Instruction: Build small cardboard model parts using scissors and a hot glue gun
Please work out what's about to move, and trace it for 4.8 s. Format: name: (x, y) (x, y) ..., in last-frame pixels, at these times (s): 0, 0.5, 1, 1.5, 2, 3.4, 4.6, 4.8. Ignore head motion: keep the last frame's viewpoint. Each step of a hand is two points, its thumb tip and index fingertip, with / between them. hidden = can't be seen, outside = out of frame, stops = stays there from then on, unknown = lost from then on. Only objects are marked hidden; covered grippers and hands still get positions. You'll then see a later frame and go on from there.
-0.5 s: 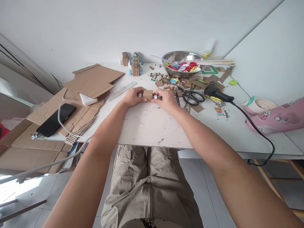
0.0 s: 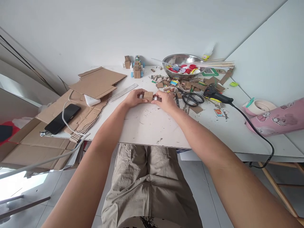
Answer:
small cardboard model with white cap wheels: (148, 96) (150, 97) (149, 97) (149, 98) (150, 97) (158, 92) stops
left hand: (148, 103)/(146, 96) (144, 103)/(143, 95) (142, 103)/(140, 97) (142, 102)/(139, 97) (146, 104)/(146, 93) (155, 89)/(157, 92) (154, 92)/(153, 93) (153, 90)/(152, 91)
right hand: (148, 103)/(151, 99) (153, 104)/(152, 95) (153, 102)/(153, 98) (152, 102)/(152, 97) (151, 105)/(151, 96) (156, 89)/(152, 87) (155, 90)/(151, 95) (156, 88)/(150, 93)

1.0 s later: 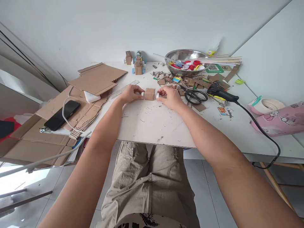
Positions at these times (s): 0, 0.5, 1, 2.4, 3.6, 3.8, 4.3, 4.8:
small cardboard model with white cap wheels: (150, 94) (150, 95) (151, 94) (159, 89) stops
left hand: (143, 100)/(141, 94) (143, 99)/(140, 94) (147, 101)/(147, 90) (157, 85)/(158, 88) (156, 89)/(154, 90) (154, 87)/(154, 88) stops
right hand: (154, 99)/(154, 95) (153, 99)/(153, 94) (152, 102)/(152, 93) (158, 85)/(153, 84) (157, 86)/(153, 92) (157, 84)/(151, 90) (159, 84)/(152, 92) (156, 85)/(151, 92)

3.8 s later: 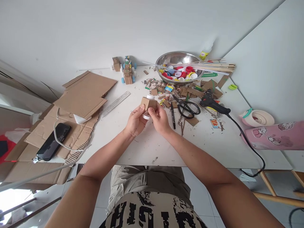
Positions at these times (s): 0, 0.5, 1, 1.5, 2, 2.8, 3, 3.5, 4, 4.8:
small cardboard model with white cap wheels: (149, 104) (150, 105) (150, 105) (150, 106) (141, 108) stops
left hand: (145, 102)/(145, 102) (146, 102)/(146, 103) (147, 102)/(146, 103) (147, 104)/(145, 105) (139, 112)/(139, 101) (134, 115)/(135, 105) (132, 113)/(133, 107) (137, 113)/(140, 104) (141, 114)/(140, 102) (138, 113)/(138, 104)
right hand: (147, 107)/(143, 105) (149, 107)/(144, 108) (146, 108)/(143, 107) (150, 106)/(142, 103) (145, 112)/(144, 99) (144, 112)/(143, 106) (144, 112)/(143, 106) (145, 113)/(142, 103) (146, 110)/(143, 101) (192, 83)/(193, 81)

